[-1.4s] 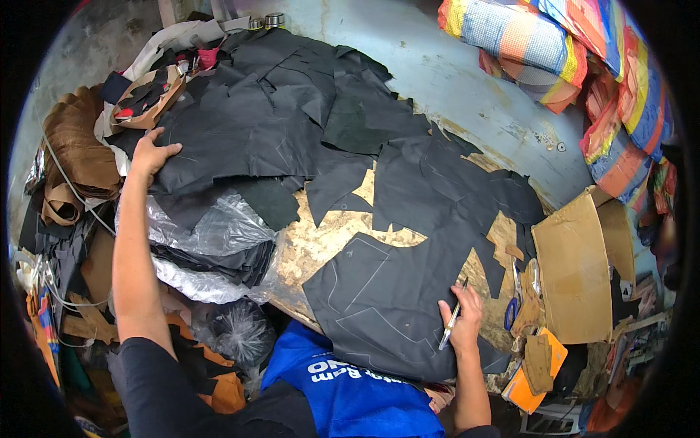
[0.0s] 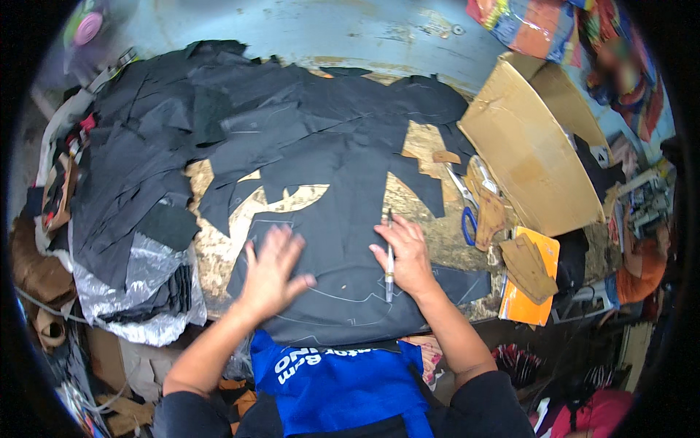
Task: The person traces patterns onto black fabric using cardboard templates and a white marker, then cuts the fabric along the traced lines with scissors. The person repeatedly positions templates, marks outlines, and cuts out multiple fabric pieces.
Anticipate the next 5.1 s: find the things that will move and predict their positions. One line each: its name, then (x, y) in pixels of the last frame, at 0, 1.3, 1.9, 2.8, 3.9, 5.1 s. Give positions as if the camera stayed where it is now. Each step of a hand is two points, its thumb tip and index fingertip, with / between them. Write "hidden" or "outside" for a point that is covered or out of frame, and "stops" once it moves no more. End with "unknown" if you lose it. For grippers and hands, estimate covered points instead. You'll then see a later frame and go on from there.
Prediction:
marker pen: (389, 263) (402, 282) (473, 231) (472, 200) (540, 178) (346, 200)
curved slotted cardboard template: hidden (477, 176) (477, 176) (474, 177) (505, 158) (355, 195)
black fabric sheet with traced outlines: (339, 257) (332, 267) (333, 265) (330, 263) (331, 258) (323, 265)
left hand: (311, 280)/(293, 239) (260, 263)/(240, 243) (256, 257)/(243, 255) (253, 253)/(240, 249) (239, 274)/(230, 233) (308, 221)/(312, 207)
right hand: (373, 249)/(378, 228) (386, 265)/(402, 250) (472, 215)/(484, 199) (474, 188)/(481, 182) (512, 154)/(515, 149) (347, 191)/(357, 178)

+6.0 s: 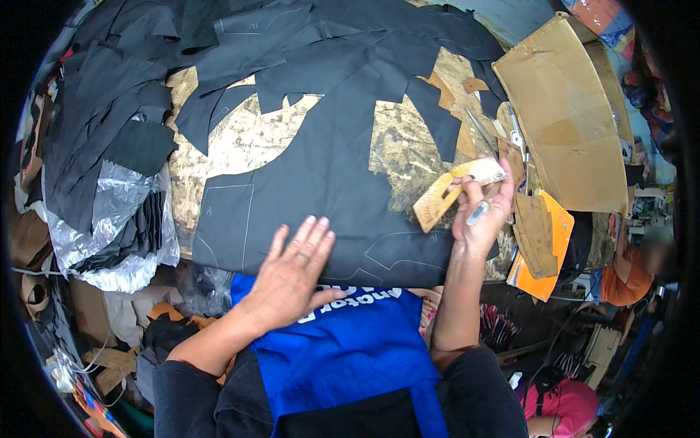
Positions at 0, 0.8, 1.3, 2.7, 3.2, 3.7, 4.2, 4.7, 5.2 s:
marker pen: (481, 206) (456, 225) (424, 214) (414, 221) (434, 198) (272, 185) (247, 206) (232, 189) (302, 137)
curved slotted cardboard template: (456, 184) (400, 192) (388, 180) (262, 197) (263, 192) (258, 194) (268, 189) (266, 192) (261, 190)
black fabric sheet with traced outlines: (317, 203) (313, 205) (322, 187) (314, 189) stops
left hand: (340, 296)/(330, 235) (233, 227)/(207, 198) (238, 183)/(230, 139) (322, 272)/(288, 213) (332, 267)/(291, 206) (336, 260)/(304, 205) (332, 261)/(309, 208) (332, 260)/(298, 203) (333, 260)/(294, 202)
right hand: (468, 174)/(499, 157) (435, 183)/(454, 167) (415, 169)/(434, 159) (409, 168)/(392, 148) (407, 161)/(403, 145) (232, 220)/(236, 214) (224, 236)/(228, 228) (213, 211)/(217, 205) (269, 164)/(276, 162)

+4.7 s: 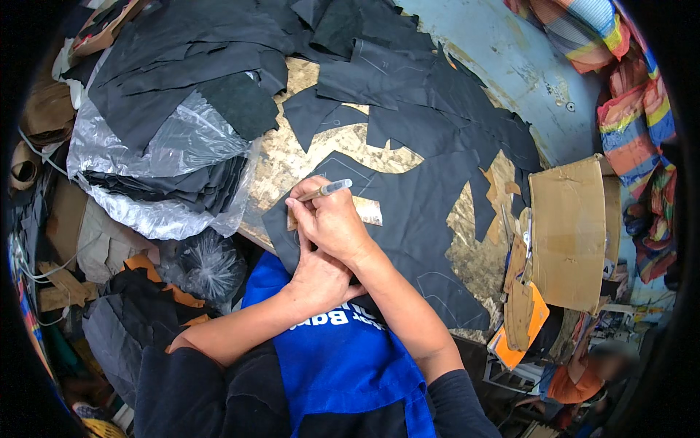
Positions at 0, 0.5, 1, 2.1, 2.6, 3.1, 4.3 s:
marker pen: (319, 193) (393, 179) (419, 203) (334, 227) (294, 225) (319, 225) (358, 192)
left hand: (368, 286)/(360, 229) (369, 286)/(357, 227) (362, 264)/(348, 228) (374, 176)/(342, 200) (364, 179)/(339, 190) (363, 179)/(335, 198) (367, 289)/(355, 233)
right hand: (291, 202)/(296, 199) (357, 188)/(362, 188) (383, 198)/(387, 199) (302, 230)/(305, 227) (301, 228)/(306, 220) (319, 221)/(322, 216) (324, 193)/(326, 194)

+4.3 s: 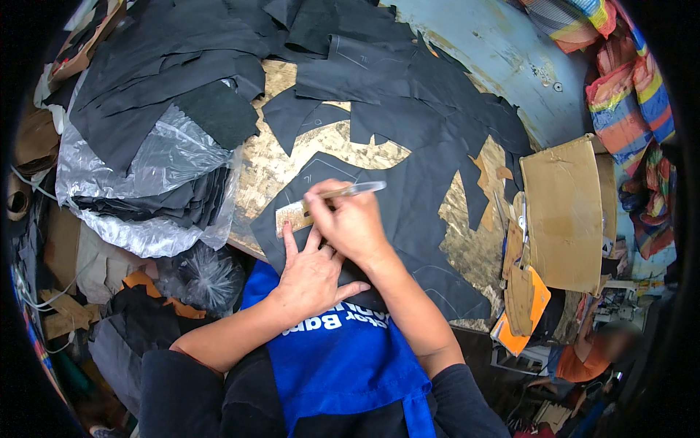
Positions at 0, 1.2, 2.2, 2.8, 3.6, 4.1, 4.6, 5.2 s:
marker pen: (346, 192) (374, 217) (479, 280) (481, 294) (446, 302) (442, 271) (468, 267) (444, 262)
curved slotted cardboard template: (312, 208) (320, 207) (305, 251) (397, 238) (393, 236) (391, 221) (394, 221) (399, 221)
left hand: (364, 288)/(346, 232) (351, 289)/(341, 234) (323, 330)/(317, 282) (390, 268)/(402, 230) (379, 270)/(366, 253) (396, 291)/(396, 240) unknown
right hand: (311, 196)/(313, 197) (319, 220)/(317, 224) (462, 259)/(455, 256) (464, 275)/(464, 269) (413, 272)/(427, 254) (428, 248)/(446, 233) (457, 236)/(455, 226) (412, 246)/(431, 220)

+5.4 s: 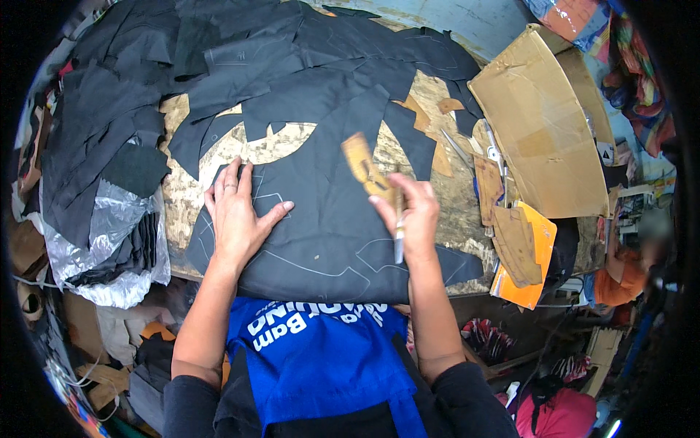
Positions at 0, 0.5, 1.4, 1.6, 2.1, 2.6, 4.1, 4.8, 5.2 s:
marker pen: (398, 224) (413, 217) (412, 220) (413, 220) (417, 220) (373, 237) (331, 157) (346, 120) (345, 134)
curved slotted cardboard template: (371, 177) (404, 166) (402, 164) (404, 164) (405, 166) (326, 201) (318, 191) stops
left hand: (284, 207)/(246, 164) (329, 165)/(308, 133) (316, 158)/(346, 122) (322, 161)/(349, 108) (270, 184)/(286, 138) (293, 207)/(294, 190) (353, 250)/(344, 223) (342, 217)/(331, 198) (340, 217)/(329, 194)
right hand: (373, 202)/(393, 179) (402, 192)/(418, 175) (401, 193)/(417, 177) (402, 193)/(418, 177) (406, 192)/(419, 177) (346, 219)/(352, 204) (305, 181)/(309, 181) (312, 138)/(317, 142) (313, 145)/(316, 148)

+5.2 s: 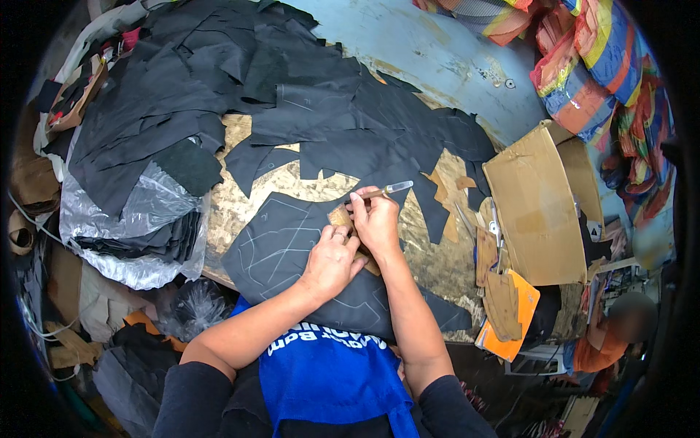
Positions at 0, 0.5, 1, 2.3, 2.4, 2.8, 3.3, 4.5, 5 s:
marker pen: (381, 193) (417, 254) (412, 274) (386, 254) (389, 261) (383, 249) (417, 268) (421, 274) (346, 315)
curved slotted cardboard template: (352, 237) (352, 243) (353, 244) (347, 239) (347, 240) (350, 241) (353, 247) (326, 283) (322, 279)
left hand: (362, 260)/(357, 239) (359, 261)/(355, 243) (358, 260)/(354, 243) (347, 250)/(348, 233) (347, 250)/(348, 233) (345, 240)/(350, 235) (357, 258)/(351, 238) (327, 301)/(323, 279) (318, 290)/(320, 270)
right hand: (353, 195)/(353, 198) (389, 252)/(389, 253) (393, 263)/(397, 264) (360, 257)/(360, 255) (362, 261)/(363, 259) (358, 254)/(358, 252) (386, 271)/(388, 271) (393, 264)/(389, 265) (336, 300)/(341, 290)

